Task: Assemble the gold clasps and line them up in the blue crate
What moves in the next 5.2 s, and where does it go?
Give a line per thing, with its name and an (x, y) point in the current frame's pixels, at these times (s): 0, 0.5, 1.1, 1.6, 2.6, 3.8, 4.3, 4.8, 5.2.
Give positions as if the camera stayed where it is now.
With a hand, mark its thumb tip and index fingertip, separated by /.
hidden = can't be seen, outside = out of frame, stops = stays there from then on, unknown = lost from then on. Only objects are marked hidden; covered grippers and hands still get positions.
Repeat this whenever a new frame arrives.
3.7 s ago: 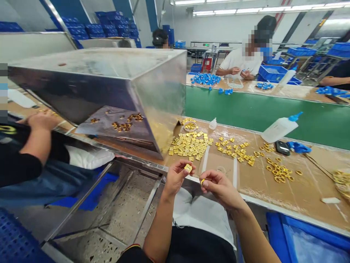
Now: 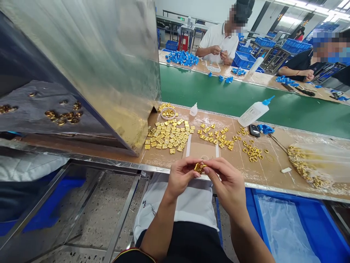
gold square clasp plate: (198, 167) (200, 166) (198, 165) (197, 164) (208, 173) (188, 167) (194, 173) (196, 178) (192, 177)
gold ring: (203, 167) (203, 165) (201, 165) (200, 165) (210, 170) (193, 166) (199, 171) (203, 179) (199, 177)
left hand: (203, 174)/(202, 163) (206, 172)/(204, 162) (206, 170)/(203, 162) (201, 168)/(200, 160) (207, 172)/(211, 171) (191, 163)/(193, 166) (198, 173)/(197, 172) (205, 179)/(194, 182) (197, 176)/(193, 180)
right hand: (205, 166)/(200, 164) (204, 166)/(200, 165) (201, 165)/(198, 168) (207, 164)/(204, 156) (209, 172)/(207, 173) (197, 168)/(195, 169) (203, 173)/(200, 172) (206, 173)/(202, 177) (203, 170)/(197, 176)

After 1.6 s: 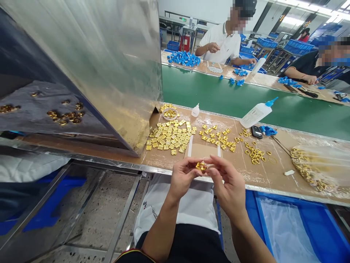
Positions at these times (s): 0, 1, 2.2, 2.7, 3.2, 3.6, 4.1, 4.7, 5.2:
gold square clasp plate: (200, 167) (211, 176) (191, 170) (197, 176) (199, 181) (194, 180) (189, 175) (188, 175) (188, 172)
gold ring: (203, 167) (213, 173) (196, 169) (201, 174) (206, 182) (202, 180) (195, 175) (193, 174) (194, 171)
left hand: (204, 171)/(203, 162) (210, 175)/(214, 173) (194, 166)/(196, 169) (201, 176)/(199, 175) (209, 182)/(197, 184) (201, 179)/(195, 182) (194, 172)/(191, 180) (195, 177)/(192, 178) (198, 175)/(190, 173)
right hand: (210, 167)/(207, 158) (211, 174)/(210, 175) (200, 171)/(198, 172) (206, 176)/(203, 175) (209, 176)/(205, 180) (206, 173)/(201, 179) (201, 170)/(196, 175) (198, 175)/(196, 180) (198, 174)/(196, 178)

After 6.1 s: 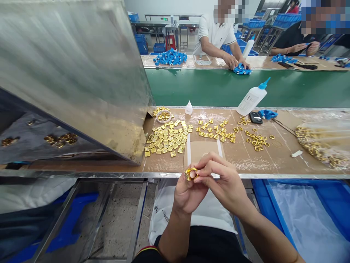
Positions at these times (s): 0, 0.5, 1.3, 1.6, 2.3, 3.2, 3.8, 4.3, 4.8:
gold square clasp plate: (188, 175) (191, 179) (193, 182) (194, 180) (193, 174) (192, 176) (190, 175) (188, 175) (186, 176)
gold ring: (192, 174) (197, 178) (199, 182) (201, 180) (198, 172) (198, 176) (196, 174) (194, 174) (192, 173)
left hand: (193, 178)/(192, 174) (199, 182)/(194, 184) (203, 185)/(199, 181) (204, 184)/(197, 181) (200, 175)/(196, 176) (200, 181)/(196, 179) (199, 178)/(194, 176) (197, 176)/(193, 176) (192, 177)/(192, 178)
right hand: (194, 173)/(198, 182) (199, 175)/(195, 174) (198, 175)/(195, 182) (199, 174)/(198, 181) (198, 166)/(195, 171) (196, 170)/(194, 176) (194, 167)/(192, 174) (192, 167)/(190, 173) (196, 179)/(196, 173)

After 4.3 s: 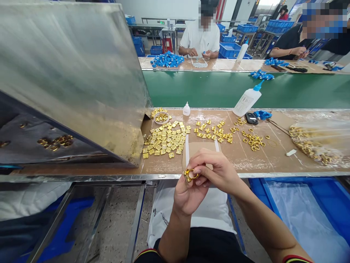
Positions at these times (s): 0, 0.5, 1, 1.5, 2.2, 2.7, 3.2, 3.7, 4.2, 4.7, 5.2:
gold square clasp plate: (187, 175) (186, 177) (196, 172) (192, 173) (227, 145) hidden hidden hidden hidden hidden hidden
gold ring: (193, 174) (191, 173) (202, 171) (189, 174) hidden hidden hidden hidden hidden hidden hidden
gold square clasp plate: hidden hidden hidden hidden hidden hidden hidden hidden hidden (184, 157) (194, 163)
thin glue applicator stick: hidden hidden hidden hidden hidden hidden hidden hidden hidden (224, 152) (207, 157)
left hand: (196, 176)/(192, 176) (192, 177)/(191, 179) (192, 170)/(205, 169) (189, 169)/(197, 170) (172, 168)/(179, 173) (91, 181)/(102, 184) (89, 146)/(96, 151) (146, 159)/(151, 156) (153, 154)/(154, 156) (186, 159)/(186, 155) (196, 166)/(197, 161)
right hand: (192, 167)/(189, 173) (195, 179)/(195, 173) (197, 176)/(191, 164) (193, 177)/(186, 161) (225, 144)/(226, 146) unknown

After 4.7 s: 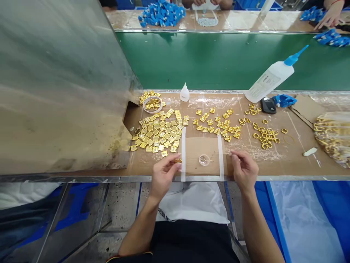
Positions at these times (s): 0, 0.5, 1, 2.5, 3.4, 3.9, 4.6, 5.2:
gold square clasp plate: (178, 160) (191, 166) (193, 170) stops
thin glue applicator stick: (228, 154) (206, 160) (208, 159) (196, 171) (196, 170) (198, 170) (206, 159) (199, 169)
left hand: (181, 163)/(181, 157) (193, 170)/(194, 163) (196, 173)/(196, 167) stops
right hand: (232, 156)/(228, 154) (209, 160)/(205, 160) (214, 156)/(209, 159) (201, 170)/(196, 171) (200, 168)/(195, 169) (204, 169)/(200, 169) (210, 157)/(205, 160) (205, 168)/(201, 169)

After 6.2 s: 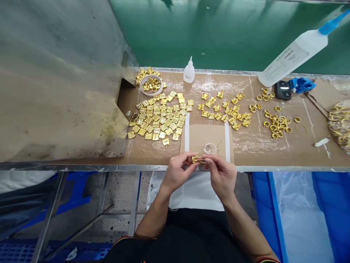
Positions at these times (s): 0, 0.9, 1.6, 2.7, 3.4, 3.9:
thin glue applicator stick: (202, 159) (202, 158) (203, 159) (214, 149) (202, 160) (202, 160)
right hand: (206, 158)/(200, 158) (208, 157)/(203, 158) (210, 159)/(204, 160) (222, 148)/(217, 152) (207, 156)/(202, 159) (206, 157)/(203, 159)

